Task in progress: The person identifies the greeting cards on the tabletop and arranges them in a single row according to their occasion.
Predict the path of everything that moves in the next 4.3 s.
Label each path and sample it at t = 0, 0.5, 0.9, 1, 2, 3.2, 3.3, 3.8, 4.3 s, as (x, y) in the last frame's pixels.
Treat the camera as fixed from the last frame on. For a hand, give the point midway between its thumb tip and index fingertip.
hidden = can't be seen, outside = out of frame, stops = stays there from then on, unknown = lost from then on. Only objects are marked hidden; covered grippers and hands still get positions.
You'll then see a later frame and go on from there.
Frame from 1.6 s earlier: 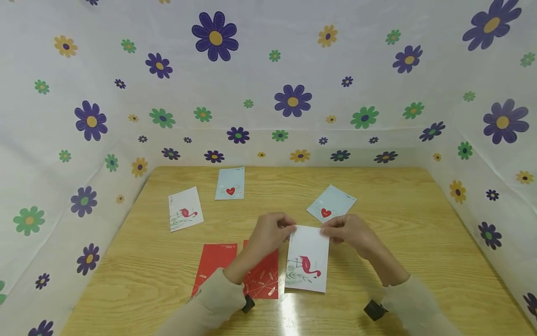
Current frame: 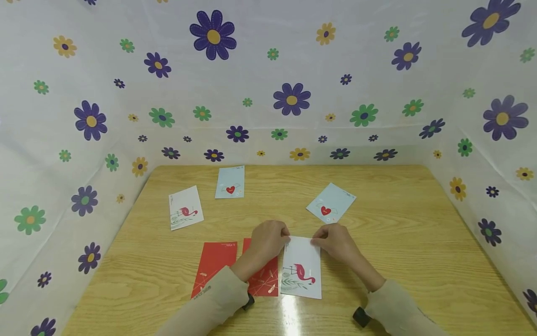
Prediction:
left hand: (290, 236) (288, 237) (287, 236) (287, 236) (289, 238) (247, 210) (239, 208) (190, 196) (173, 190)
right hand: (313, 239) (310, 239) (310, 239) (310, 239) (310, 240) (288, 215) (282, 211) (243, 202) (209, 194)

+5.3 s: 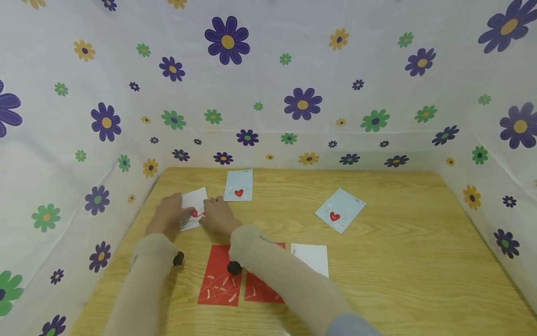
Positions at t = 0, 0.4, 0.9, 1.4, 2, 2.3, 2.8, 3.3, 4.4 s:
white flamingo card: (194, 208) (193, 209) (193, 206) (194, 197) (219, 204) (232, 211) (253, 224) (278, 234) (313, 256)
left hand: (195, 204) (187, 195) (183, 187) (180, 177) (203, 180) (215, 183) (236, 194) (259, 202) (295, 222)
right hand: (207, 210) (206, 210) (208, 194) (210, 176) (229, 180) (241, 183) (265, 194) (287, 203) (324, 224)

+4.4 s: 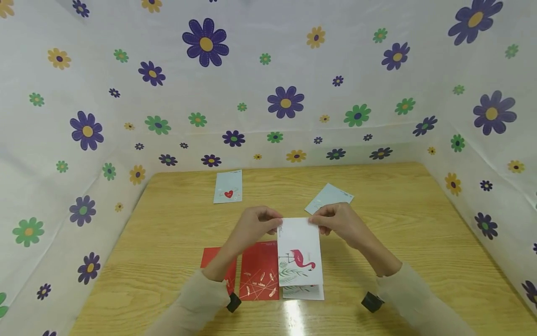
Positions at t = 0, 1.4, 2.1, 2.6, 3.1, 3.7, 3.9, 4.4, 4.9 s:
white flamingo card: (300, 251) (342, 262) (347, 268) stops
left hand: (283, 220) (323, 230) (328, 237) (327, 239) (326, 240) (327, 239) (327, 239) (322, 221) (320, 195)
right hand: (312, 220) (347, 232) (353, 238) (352, 240) (351, 240) (351, 241) (351, 240) (354, 227) (355, 200)

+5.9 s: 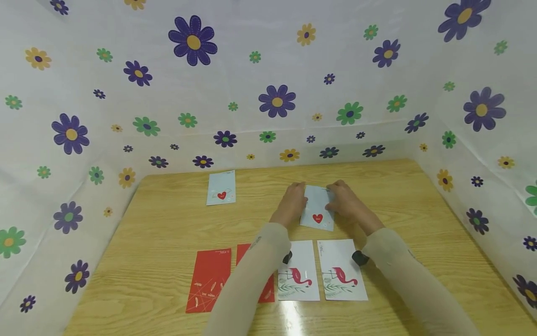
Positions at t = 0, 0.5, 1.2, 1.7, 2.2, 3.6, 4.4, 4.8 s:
light blue heart card: (317, 207) (318, 209) (320, 198) (338, 195) (357, 212) (389, 261) (387, 267) (387, 268)
left hand: (306, 189) (305, 189) (310, 178) (324, 175) (338, 188) (366, 231) (361, 236) (361, 237)
right hand: (326, 196) (323, 196) (334, 180) (353, 175) (369, 186) (393, 230) (390, 237) (389, 239)

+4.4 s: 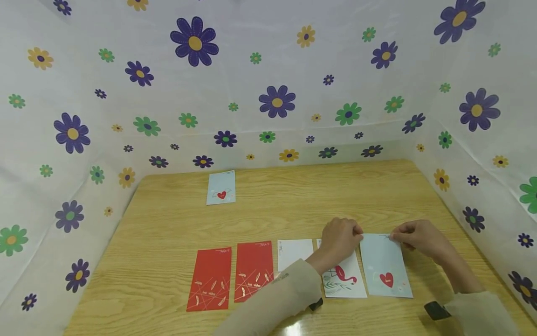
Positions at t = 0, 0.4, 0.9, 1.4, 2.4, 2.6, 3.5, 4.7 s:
light blue heart card: (385, 265) (386, 266) (384, 266) (384, 265) (384, 265) (384, 265) (374, 261) (374, 261)
left hand: (360, 234) (359, 235) (357, 235) (356, 235) (355, 234) (355, 231) (304, 197) (218, 165)
right hand: (389, 235) (388, 237) (385, 237) (383, 237) (383, 235) (384, 233) (367, 205) (294, 172)

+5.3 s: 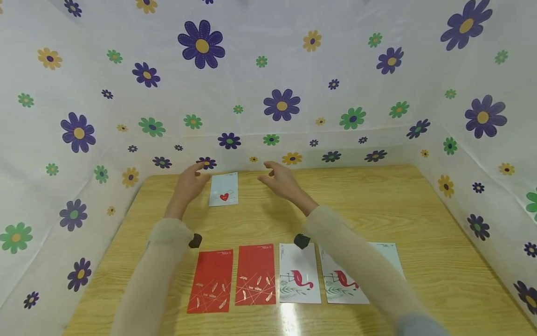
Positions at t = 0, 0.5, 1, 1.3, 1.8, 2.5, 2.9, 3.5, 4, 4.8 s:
light blue heart card: (224, 189) (224, 189) (224, 189) (224, 189) (224, 193) (233, 195) (241, 200) (255, 208) (276, 215) (308, 227)
left hand: (210, 169) (210, 176) (215, 182) (215, 182) (213, 186) (221, 180) (230, 178) (243, 183) (260, 188) (290, 198)
right hand: (263, 170) (246, 177) (239, 184) (238, 185) (241, 183) (247, 180) (253, 179) (268, 183) (287, 188) (318, 197)

